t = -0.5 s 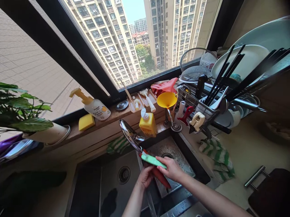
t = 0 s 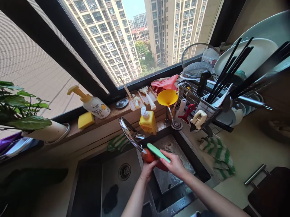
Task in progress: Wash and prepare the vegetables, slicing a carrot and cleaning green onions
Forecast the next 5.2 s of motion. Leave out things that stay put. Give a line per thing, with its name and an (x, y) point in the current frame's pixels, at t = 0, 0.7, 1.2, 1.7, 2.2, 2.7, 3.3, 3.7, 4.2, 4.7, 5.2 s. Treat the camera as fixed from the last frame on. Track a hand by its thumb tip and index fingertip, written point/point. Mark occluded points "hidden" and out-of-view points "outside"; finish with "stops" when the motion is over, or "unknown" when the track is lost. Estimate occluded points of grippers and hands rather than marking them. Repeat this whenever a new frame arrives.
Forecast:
orange carrot: (154, 160) (152, 158) (148, 157) (148, 158) (149, 157) (150, 162) (152, 165) (150, 163) (148, 165) (152, 162) (150, 168)
green vegetable brush: (158, 153) (160, 153) (161, 156) (155, 167) (154, 172) (163, 157) (161, 153) (159, 151) (156, 157) (163, 161) (163, 150)
left hand: (157, 159)/(153, 152) (154, 158)/(151, 152) (144, 156)/(146, 152) (142, 158)/(145, 156) (139, 160)/(149, 154) (145, 161)/(151, 157) (153, 170)/(150, 156) (153, 164)/(151, 156) (145, 157)/(152, 157) (151, 151)/(153, 154) (148, 155)/(151, 156)
right hand: (161, 160)/(159, 151) (161, 160)/(160, 152) (159, 164)/(159, 157) (160, 172)/(159, 162) (161, 174)/(159, 162) (165, 168)/(163, 158) (166, 159)/(163, 150) (163, 158)/(161, 150) (163, 161)/(160, 152) (168, 168)/(164, 158) (166, 162)/(162, 154)

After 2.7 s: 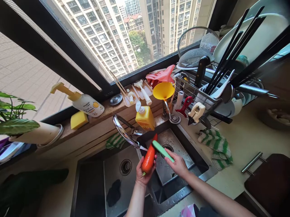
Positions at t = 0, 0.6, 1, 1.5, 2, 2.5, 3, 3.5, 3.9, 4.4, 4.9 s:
orange carrot: (150, 157) (151, 159) (149, 158) (147, 160) (151, 157) (150, 162) (146, 170) (146, 157) (144, 154) (148, 156) (135, 157)
green vegetable brush: (162, 151) (160, 147) (157, 146) (155, 152) (162, 155) (162, 144) (157, 144) (153, 151) (162, 142) (161, 148) (153, 153)
left hand: (144, 156)/(150, 151) (152, 164)/(149, 151) (153, 159)/(150, 151) (144, 152)/(151, 152) (149, 146)/(152, 149) (147, 150)/(150, 151) (148, 159)/(147, 152) (148, 164)/(145, 155) (143, 162)/(142, 152) (149, 155)/(146, 150) (135, 154)/(133, 153)
right hand: (165, 162)/(162, 152) (165, 152)/(162, 144) (162, 152)/(159, 144) (162, 155)/(159, 147) (167, 162)/(163, 152) (165, 156)/(161, 148) (161, 150)/(159, 143) (161, 152)/(158, 144) (163, 149)/(162, 141) (164, 157)/(163, 147) (155, 160)/(155, 154)

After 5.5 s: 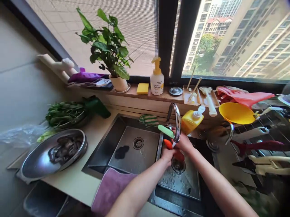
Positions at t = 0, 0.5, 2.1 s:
orange carrot: (173, 151) (169, 163) hidden
green vegetable brush: (166, 131) (168, 139) (171, 86)
left hand: (180, 149)/(176, 145) (174, 164)/(170, 156) unknown
right hand: (174, 139)/(170, 132) (176, 148)/(173, 140) (168, 95)/(174, 93)

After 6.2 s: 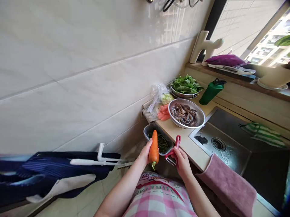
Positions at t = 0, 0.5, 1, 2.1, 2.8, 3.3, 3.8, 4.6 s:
orange carrot: hidden hidden hidden (142, 155) (139, 145) (148, 142) (148, 149) (144, 143)
red and pink peeler: (174, 151) (157, 138) stops
right hand: (174, 148)/(172, 151) (155, 135)/(153, 138) (154, 137)/(153, 141) (155, 133)/(155, 137) (158, 136)/(157, 138) (154, 134)/(152, 136) (156, 134)/(155, 138) (156, 134)/(154, 136)

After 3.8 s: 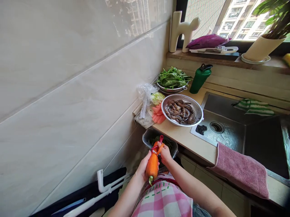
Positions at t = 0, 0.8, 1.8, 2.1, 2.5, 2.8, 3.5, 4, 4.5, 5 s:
orange carrot: (153, 163) (148, 156) (151, 169) (143, 174) (148, 156) (151, 152) (152, 155) (150, 168) (145, 172) (151, 154)
red and pink peeler: (159, 145) (158, 146) (158, 144) (158, 144) (159, 147) (157, 150) (156, 151) (156, 144) (158, 144) (159, 148)
left hand: (151, 150)/(158, 156) (145, 146)/(152, 150) (148, 155)/(156, 161) (142, 159)/(150, 164) (145, 147)/(153, 151) (151, 146)/(159, 147) (150, 147)/(159, 148) (147, 155)/(156, 164) (143, 158)/(152, 165) (148, 145)/(154, 147)
right hand: (157, 142)/(158, 146) (158, 142)/(156, 144) (157, 141)/(159, 143) (158, 139)/(159, 142) (158, 144)/(157, 147) (155, 148)/(153, 148) (155, 150)/(153, 152) (155, 141)/(156, 145) (158, 137)/(158, 140) (157, 143)/(156, 146)

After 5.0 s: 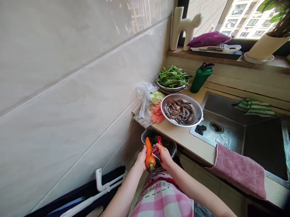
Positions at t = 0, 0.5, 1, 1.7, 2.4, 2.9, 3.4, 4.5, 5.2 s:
orange carrot: (150, 154) (151, 157) (145, 175) (150, 153) (147, 174) (147, 159) (152, 152) (145, 159) (151, 156)
left hand: (147, 145)/(153, 147) (149, 147)/(156, 151) (143, 160)/(152, 168) (148, 147)/(154, 148) (145, 160)/(154, 169) (145, 151)/(152, 155) (152, 145)/(159, 146) (142, 151)/(150, 156) (150, 149)/(156, 149)
right hand: (156, 143)/(154, 146) (155, 144)/(154, 147) (157, 139)/(158, 142) (155, 148)/(153, 149) (155, 139)/(156, 143) (158, 141)/(158, 145) (157, 147)/(155, 148) (158, 141)/(159, 146) (155, 149)/(154, 150)

